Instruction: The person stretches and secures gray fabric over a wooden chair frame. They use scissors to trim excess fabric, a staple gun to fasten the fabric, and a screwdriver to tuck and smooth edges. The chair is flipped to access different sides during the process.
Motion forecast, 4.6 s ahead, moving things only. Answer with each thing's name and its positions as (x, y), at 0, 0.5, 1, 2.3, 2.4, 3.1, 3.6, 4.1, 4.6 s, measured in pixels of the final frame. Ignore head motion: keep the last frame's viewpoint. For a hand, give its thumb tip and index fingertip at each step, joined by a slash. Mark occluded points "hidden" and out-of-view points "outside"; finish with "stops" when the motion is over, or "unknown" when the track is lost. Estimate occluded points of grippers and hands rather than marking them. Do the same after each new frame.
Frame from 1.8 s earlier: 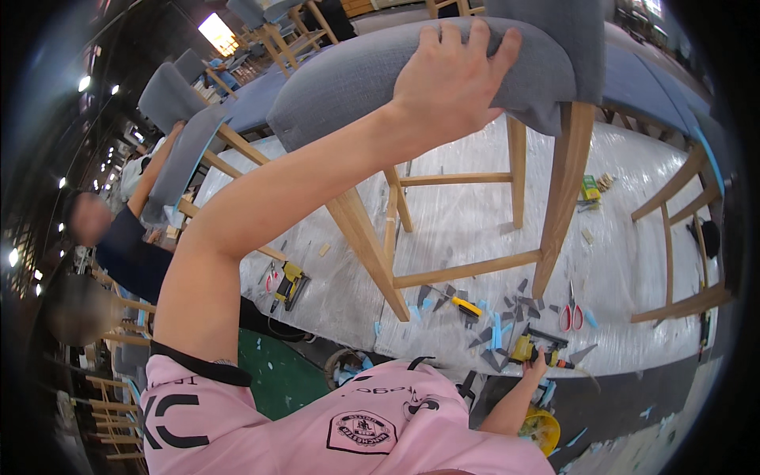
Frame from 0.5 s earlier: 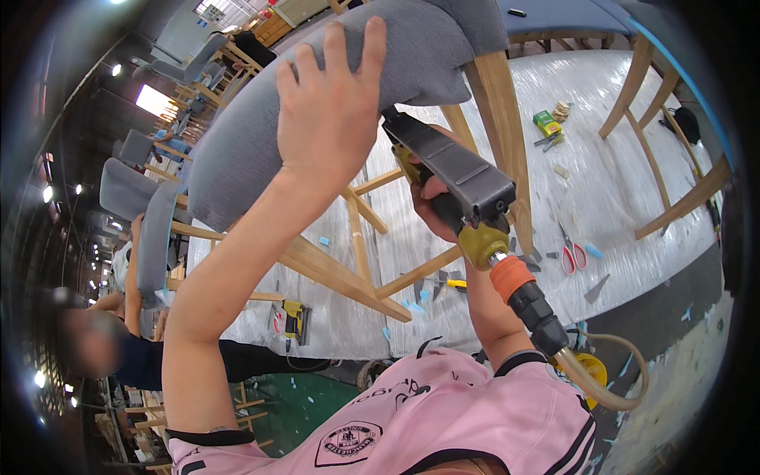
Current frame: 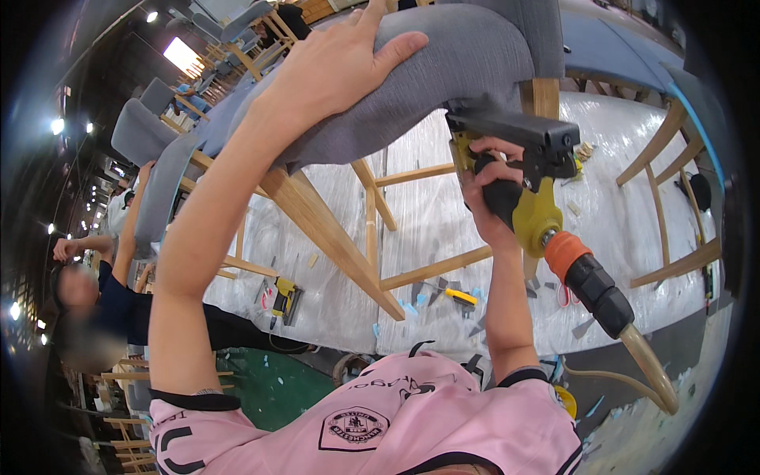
yellow and black pneumatic staple gun: (517, 172) (513, 189) (494, 197) (477, 199) (466, 204) (494, 180) (461, 213) (430, 232) (464, 176)
left hand: (411, 35)/(359, 3) (430, 101)/(446, 29) (416, 107)/(394, 11) (395, 113)/(426, 37) (392, 112)/(426, 35) (384, 94)/(354, 17) (381, 127)/(389, 38) (363, 127)/(388, 43) (345, 96)/(314, 33)
right hand: (477, 168)/(475, 161) (459, 182)/(469, 189) (453, 193)/(459, 180) (436, 203)/(444, 196) (428, 209)/(444, 202) (439, 187)/(448, 192) (417, 215)/(429, 211) (400, 224)/(406, 209) (409, 191)/(414, 191)

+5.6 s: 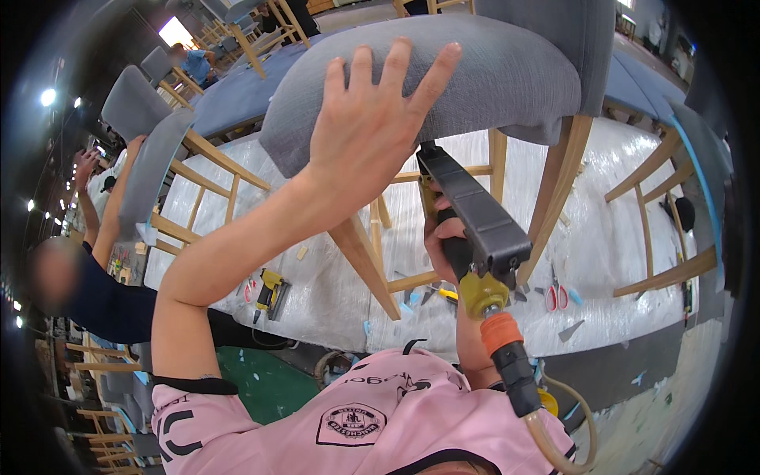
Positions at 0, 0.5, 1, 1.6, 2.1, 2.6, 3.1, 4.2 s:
yellow and black pneumatic staple gun: (470, 223) (493, 208) (490, 194) (472, 208) (477, 198) (466, 223) (439, 211) (443, 208)
left hand: (401, 134)/(452, 50) (400, 117)/(406, 32) (401, 89)/(369, 3) (395, 107)/(414, 31) (360, 131)/(397, 39) (381, 123)/(381, 38) (375, 126)/(384, 40) (354, 127)/(393, 49)
right hand: (437, 217)/(437, 199) (434, 206)/(447, 206) (433, 196)/(448, 190) (419, 202)/(432, 208) (422, 204)/(433, 209) (419, 210)/(423, 186) (408, 209)/(411, 193) (400, 207)/(403, 182)

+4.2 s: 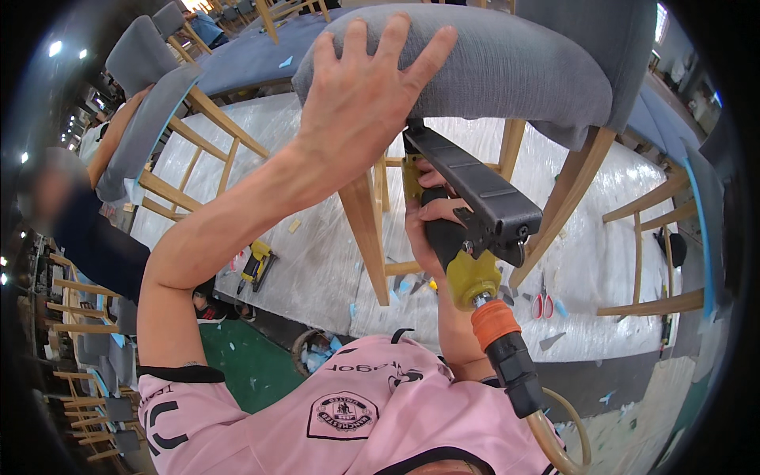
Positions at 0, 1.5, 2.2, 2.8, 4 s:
yellow and black pneumatic staple gun: (467, 204) (472, 214) (472, 178) (534, 249) (581, 186)
left hand: (386, 105)/(452, 34) (371, 105)/(387, 19) (365, 109)/(396, 27) (410, 88)/(425, 12) (548, 115)/(584, 53)
right hand: (423, 197)/(429, 171) (402, 209)/(413, 215) (405, 198)/(423, 198) (486, 242)/(504, 256) (561, 180)/(568, 170)

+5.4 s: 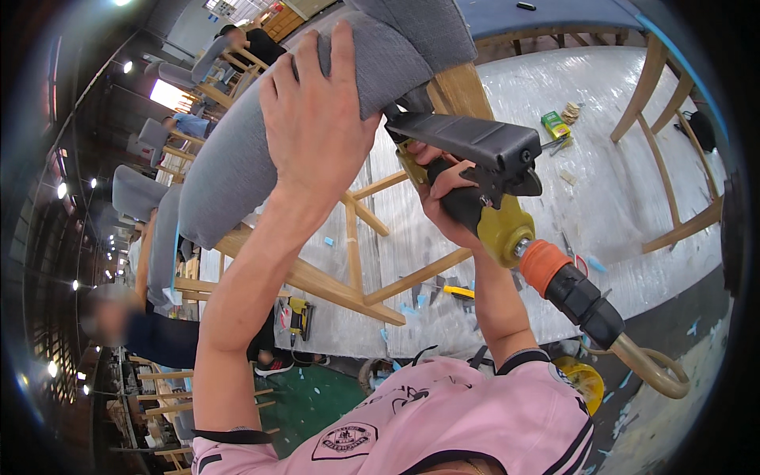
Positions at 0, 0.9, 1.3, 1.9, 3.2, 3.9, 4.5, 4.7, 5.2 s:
wooden chair with gray upholstery: (350, 131) (350, 131) (350, 131) (350, 131) (348, 94) (345, 91) (358, 96) (345, 105) (353, 106)
yellow and black pneumatic staple gun: (470, 172) (478, 169) (437, 187) (445, 206) (527, 316) (518, 307) stops
left hand: (368, 106)/(346, 25) (361, 109)/(351, 28) (343, 117)/(352, 34) (353, 133)/(331, 49) (195, 176)/(236, 165) (202, 168)/(244, 158) (206, 184)/(240, 169) (204, 201)/(234, 184) (206, 201)/(234, 178)
right hand: (427, 186)/(435, 164) (436, 177)/(430, 157) (407, 197)/(406, 185) (424, 218)/(404, 199) (522, 310)/(507, 321) (332, 46)/(326, 18) outside outside (323, 95)/(291, 40)

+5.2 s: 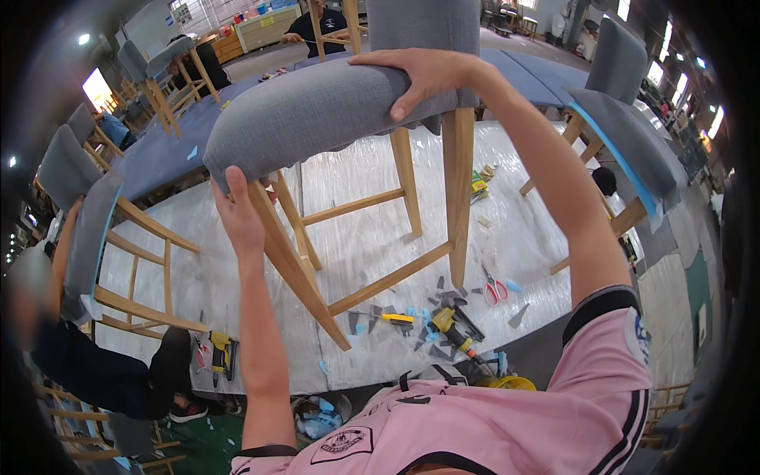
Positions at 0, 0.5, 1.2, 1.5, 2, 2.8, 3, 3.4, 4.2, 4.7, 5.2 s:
wooden chair with gray upholstery: (354, 133) (335, 134) (358, 138) (350, 137) (365, 115) (379, 107) (378, 110) (382, 123) (394, 161) (371, 138) (367, 138)
left hand: (229, 169)/(242, 162) (219, 166)/(242, 152) (201, 192)/(230, 172) (197, 191)/(234, 173) (386, 81)/(346, 56) (410, 69)/(379, 30) (410, 72)/(384, 26) (412, 66)/(393, 57) (424, 125)/(399, 66) (276, 96)/(253, 95) (278, 90)/(257, 91)
right hand: (383, 112)/(356, 59) (382, 65)/(375, 52) (235, 173)/(224, 127) (397, 85)/(413, 49) (435, 106)/(436, 102) (431, 101)/(429, 98) (434, 105)/(434, 101) (442, 121)/(442, 113) (460, 149)/(459, 139) (454, 23)/outside (377, 124)/(405, 75)

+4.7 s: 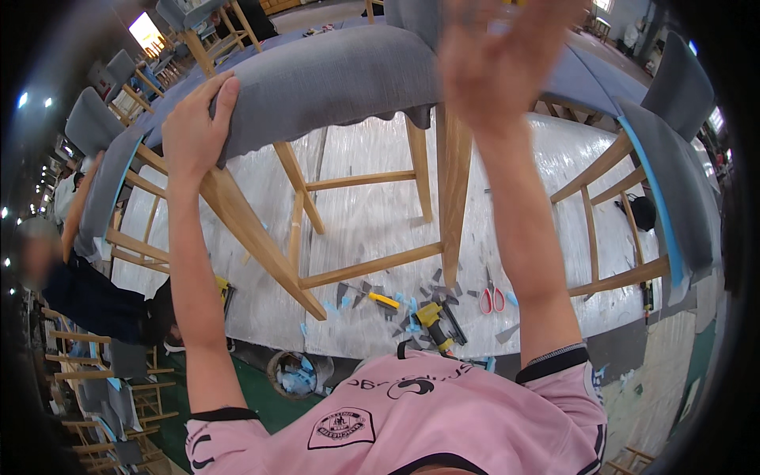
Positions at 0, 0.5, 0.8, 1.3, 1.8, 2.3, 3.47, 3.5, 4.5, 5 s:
wooden chair with gray upholstery: (350, 121) (349, 120) (346, 108) (357, 111) (358, 110) (314, 91) (351, 98) (352, 96) (341, 86) (336, 90)
yellow-handled screwdriver: (380, 298) (380, 298) (380, 298) (380, 298) (380, 298) (380, 298) (417, 329) (415, 327) (484, 33) (491, 54)
left hand: (235, 82)/(227, 75) (241, 74)/(234, 70) (238, 69)/(233, 65) (232, 77)/(228, 71) (223, 79)/(222, 72) (196, 78)/(205, 67) (239, 58)/(232, 59) (242, 56)/(236, 58) (252, 44)/(249, 47) (253, 46)/(247, 46)
right hand: outside (347, 109)/(386, 53) (297, 164)/(322, 98) (446, 157)/(481, 129) (441, 189)/(465, 164) (489, 341)/(498, 342) (435, 346)/(429, 340) (433, 348)/(428, 341) (463, 30)/(476, 17) (465, 60)/(470, 51)

